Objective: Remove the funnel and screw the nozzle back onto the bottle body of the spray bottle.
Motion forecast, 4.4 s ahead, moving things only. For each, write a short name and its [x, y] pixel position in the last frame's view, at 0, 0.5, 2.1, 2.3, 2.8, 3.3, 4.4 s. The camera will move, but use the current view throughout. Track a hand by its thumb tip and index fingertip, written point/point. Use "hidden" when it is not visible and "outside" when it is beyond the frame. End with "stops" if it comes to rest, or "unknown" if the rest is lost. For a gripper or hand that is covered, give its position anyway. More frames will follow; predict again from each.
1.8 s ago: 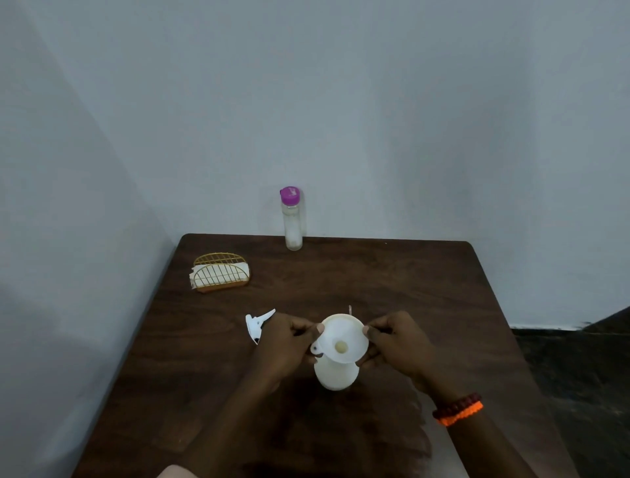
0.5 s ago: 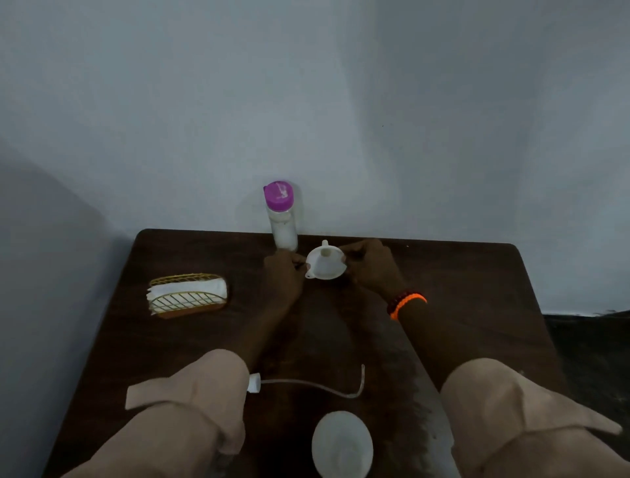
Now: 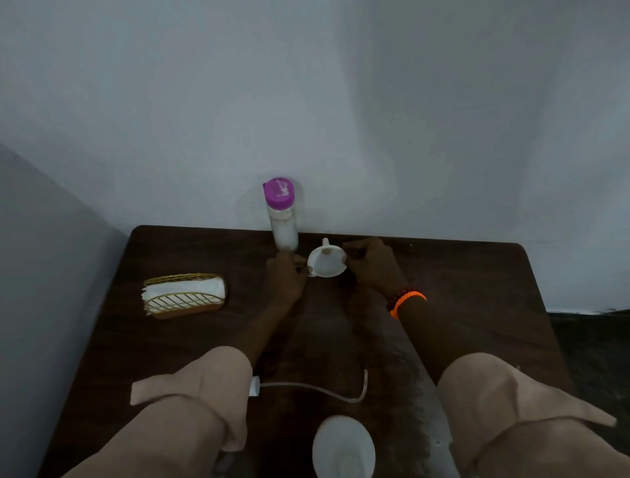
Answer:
white trigger spray nozzle with tube: [253, 386] [234, 390] outside outside outside outside outside
translucent white spray bottle body: [344, 449] [344, 449] [344, 449] [344, 449] [347, 454] [353, 463] [352, 473]
left hand: [306, 269]/[307, 264] [262, 394]/[252, 358] outside outside outside outside outside/[334, 455]
right hand: [345, 260]/[345, 248] [389, 390]/[385, 379] outside [366, 462]/outside outside/[358, 461] outside/[361, 469] outside/[355, 477]

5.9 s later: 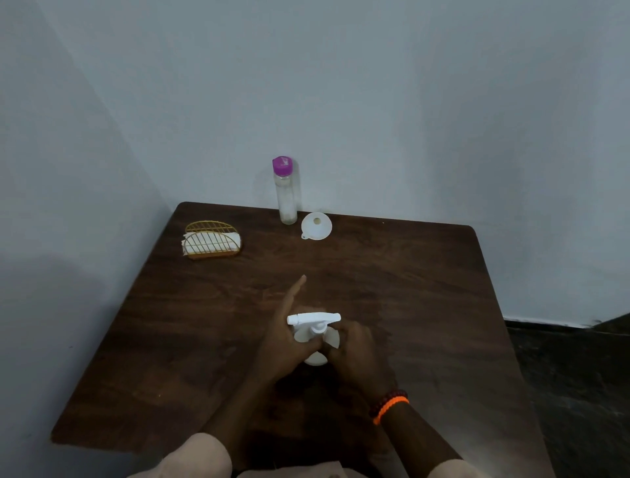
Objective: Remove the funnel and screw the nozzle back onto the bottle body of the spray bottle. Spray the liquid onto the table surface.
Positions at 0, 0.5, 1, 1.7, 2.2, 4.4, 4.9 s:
white trigger spray nozzle with tube: hidden [317, 317] [317, 320] [317, 359] [310, 382] [333, 381] [375, 263]
translucent white spray bottle body: [317, 348] [316, 346] [310, 363] [296, 440] [292, 477] [315, 427] [363, 306]
right hand: [316, 334]/[317, 327] [314, 335]/[319, 320] [311, 345]/[315, 335] [289, 354]/[298, 361] [286, 391]/[293, 400] [297, 405]/[323, 416] [359, 289]/[381, 285]

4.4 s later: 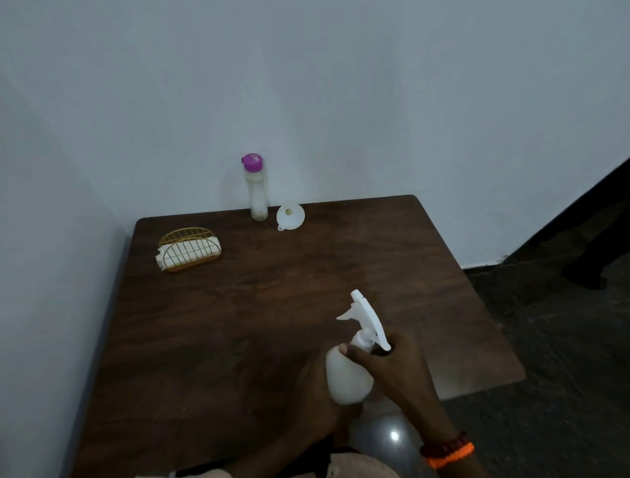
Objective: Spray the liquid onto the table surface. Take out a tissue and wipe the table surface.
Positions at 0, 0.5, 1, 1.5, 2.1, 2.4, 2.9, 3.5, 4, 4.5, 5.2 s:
white trigger spray nozzle with tube: [366, 319] [365, 227] [348, 195] [338, 185] [339, 177] stops
translucent white spray bottle body: [348, 374] [355, 273] [343, 222] [333, 209] stops
white paper tissue: hidden hidden hidden hidden hidden hidden hidden [189, 243] [192, 246] [192, 245] [179, 218]
left hand: [364, 408]/[341, 349] [365, 286]/[346, 250] [358, 228]/[339, 202] [349, 211]/[320, 197] [341, 215]/[319, 199] [328, 215]/[314, 199] [257, 248]/[253, 238] [160, 250]/[162, 248] [169, 249]/[170, 255] [170, 251]/[167, 249] [168, 201]/[169, 202]
right hand: [339, 350]/[362, 353] [355, 253]/[372, 246] [352, 206]/[343, 193] [340, 192]/[329, 176] [351, 192]/[342, 166] [351, 200]/[347, 178] [292, 237]/[294, 233] [227, 238]/[223, 238] [215, 244]/[212, 241] [215, 242]/[216, 243] [192, 222]/[192, 224]

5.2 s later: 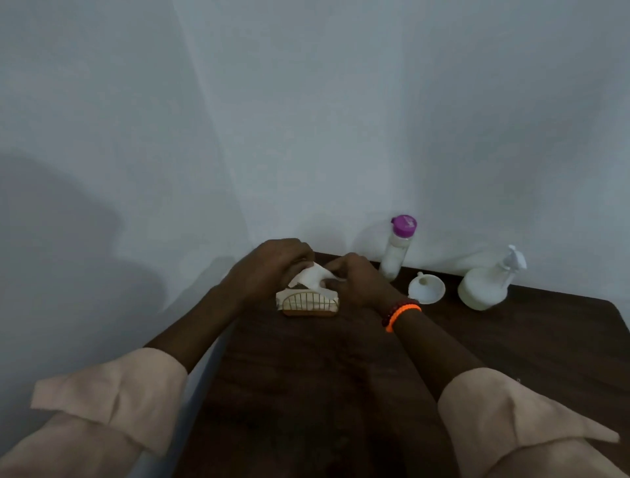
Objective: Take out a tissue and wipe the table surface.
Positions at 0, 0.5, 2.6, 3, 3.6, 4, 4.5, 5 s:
white paper tissue: [313, 277] [379, 331] hidden [483, 382] [426, 414] [464, 438] [377, 459] outside
left hand: [310, 262]/[310, 262] [345, 302]/[352, 301] unknown
right hand: [323, 280]/[322, 281] [404, 325]/[400, 316] unknown

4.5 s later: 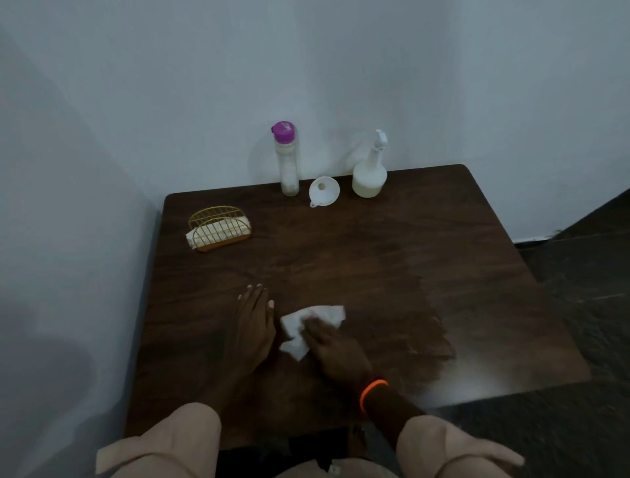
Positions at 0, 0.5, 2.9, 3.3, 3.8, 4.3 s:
white paper tissue: [309, 326] [381, 328] [348, 438] [409, 375] [556, 312] [545, 254]
left hand: [268, 305]/[264, 291] [294, 320]/[287, 311] [339, 423]/[344, 411] [405, 367]/[399, 355] [554, 303]/[543, 294] [554, 247]/[552, 256]
right hand: [317, 352]/[304, 334] [365, 359]/[372, 337] [358, 445]/[352, 431] [424, 383]/[430, 377] [563, 317]/[562, 313] [545, 257]/[539, 254]

